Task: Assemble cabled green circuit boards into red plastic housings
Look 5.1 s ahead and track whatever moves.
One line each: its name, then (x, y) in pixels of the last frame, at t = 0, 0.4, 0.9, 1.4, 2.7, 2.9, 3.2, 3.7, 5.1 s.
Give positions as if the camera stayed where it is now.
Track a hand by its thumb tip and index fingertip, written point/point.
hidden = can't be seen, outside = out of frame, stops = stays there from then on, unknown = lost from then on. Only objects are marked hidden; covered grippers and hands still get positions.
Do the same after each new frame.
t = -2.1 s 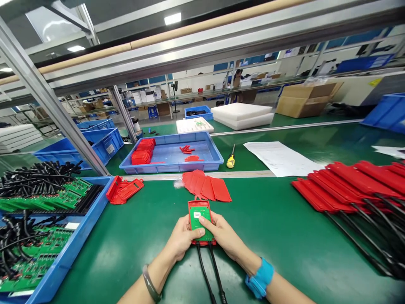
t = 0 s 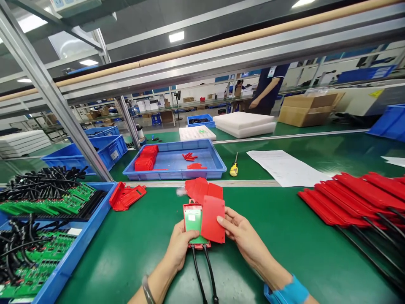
red housing with cabled circuit board: (194, 224) (192, 230) (200, 233) (200, 232) (213, 234) (216, 244) (204, 243) (200, 236) (198, 233)
red plastic cover plate: (213, 220) (203, 228) (202, 230) (201, 229) (213, 231) (217, 239) (205, 237) (201, 230) (201, 229)
left hand: (202, 230)/(204, 222) (190, 217)/(204, 233) (189, 218)/(199, 239) (188, 220)/(202, 236) (203, 239)/(203, 214) (217, 271)/(224, 247) (205, 245)/(207, 238) (200, 234)/(201, 231) (201, 238)/(200, 232)
right hand: (217, 216)/(213, 209) (207, 225)/(207, 211) (207, 228)/(207, 212) (207, 227)/(208, 211) (214, 221)/(207, 223) (212, 229)/(210, 232) (208, 230)/(204, 237) (206, 240)/(207, 236) (207, 232)/(203, 218)

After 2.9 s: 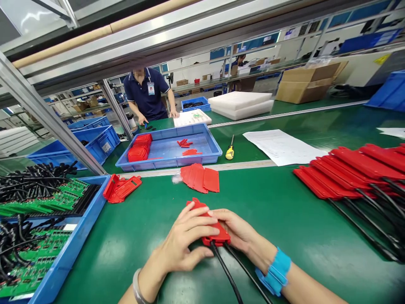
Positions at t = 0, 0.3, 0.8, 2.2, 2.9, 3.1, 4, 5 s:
red housing with cabled circuit board: (212, 228) (200, 228) (195, 222) (194, 219) (186, 211) (192, 209) (203, 221) (213, 230)
red plastic cover plate: (212, 225) (200, 224) (195, 217) (195, 216) (186, 208) (193, 207) (203, 220) (213, 229)
left hand: (213, 254)/(219, 231) (200, 230)/(203, 223) (196, 220)/(197, 216) (196, 224)/(196, 218) (200, 228)/(208, 227) (207, 237)/(212, 227) (199, 213)/(198, 208) (219, 228)/(214, 226)
right hand: (208, 214)/(205, 216) (204, 215)/(199, 222) (202, 225)/(202, 221) (203, 217)/(198, 203) (199, 209)/(193, 231) (204, 209)/(198, 225) (206, 209)/(210, 212) (211, 203)/(216, 217)

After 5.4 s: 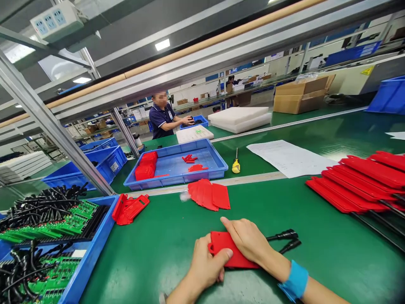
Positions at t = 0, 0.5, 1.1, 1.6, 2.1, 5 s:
red housing with cabled circuit board: (229, 251) (228, 249) (236, 205) (306, 192) (307, 190) hidden
red plastic cover plate: (229, 249) (228, 247) (236, 203) (306, 190) (307, 188) hidden
left hand: (233, 248)/(227, 249) (233, 246)/(225, 248) (199, 220)/(210, 228) (205, 224)/(214, 233) (204, 223)/(215, 235) (65, 258)/(64, 258)
right hand: (221, 219)/(231, 239) (221, 217)/(230, 237) (234, 220)/(233, 198) (292, 195)/(308, 188) (302, 194)/(310, 188) unknown

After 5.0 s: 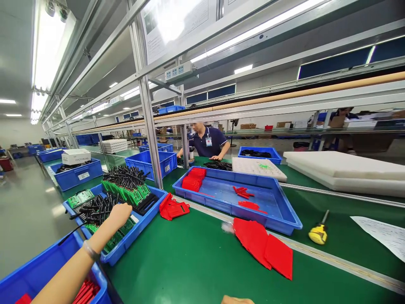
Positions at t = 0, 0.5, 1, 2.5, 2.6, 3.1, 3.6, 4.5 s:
green circuit board with cables: hidden (124, 206) (218, 259) (231, 273) (228, 269) (221, 258) (218, 255) (217, 255)
green circuit board with cables: hidden (124, 223) (242, 274) (256, 288) (253, 283) (243, 267) (236, 265) (234, 268)
left hand: (129, 213)/(128, 213) (118, 201)/(123, 194) (215, 260)/(217, 252) (239, 272)/(245, 279) (236, 266)/(241, 274) (228, 253)/(233, 260) (226, 251)/(228, 257) (227, 253)/(229, 258)

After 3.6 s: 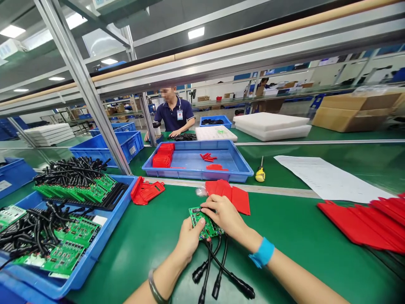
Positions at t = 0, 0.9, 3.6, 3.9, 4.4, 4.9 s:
green circuit board with cables: (199, 222) (198, 223) (192, 222) (192, 237) (149, 226) (149, 224)
green circuit board with cables: (215, 225) (213, 227) (217, 222) (215, 236) (230, 219) (248, 212)
red plastic housing: (153, 191) (153, 191) (153, 191) (153, 191) (153, 191) (181, 190)
left hand: (206, 217)/(207, 220) (207, 218)/(208, 220) (192, 211)/(198, 217) (192, 224)/(199, 232) (153, 210)/(150, 204) (190, 194)/(180, 182)
right hand: (203, 208)/(201, 208) (204, 206)/(203, 210) (246, 214)/(230, 221) (220, 239)/(208, 257) (236, 222)/(224, 230) (261, 216)/(239, 232)

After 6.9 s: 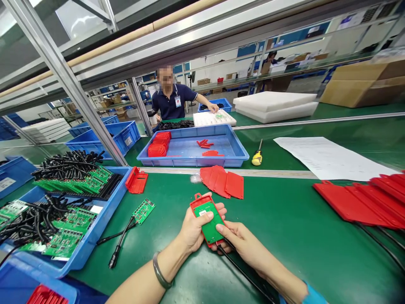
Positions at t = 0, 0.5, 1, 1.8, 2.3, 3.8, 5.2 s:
green circuit board with cables: (210, 222) (197, 213) (193, 210) (194, 214) (194, 215) (196, 215) (204, 217)
red plastic housing: (207, 218) (194, 210) (191, 207) (192, 212) (192, 211) (197, 210) (207, 214)
left hand: (214, 213)/(209, 194) (200, 208)/(199, 195) (193, 203)/(192, 193) (195, 208)/(194, 200) (194, 209)/(195, 198) (196, 206)/(197, 200) (207, 212)/(213, 198)
right hand: (217, 223)/(208, 234) (213, 228)/(216, 225) (208, 233)/(212, 238) (213, 234)/(210, 234) (204, 232)/(205, 252) (214, 228)/(220, 239) (211, 226)/(212, 225)

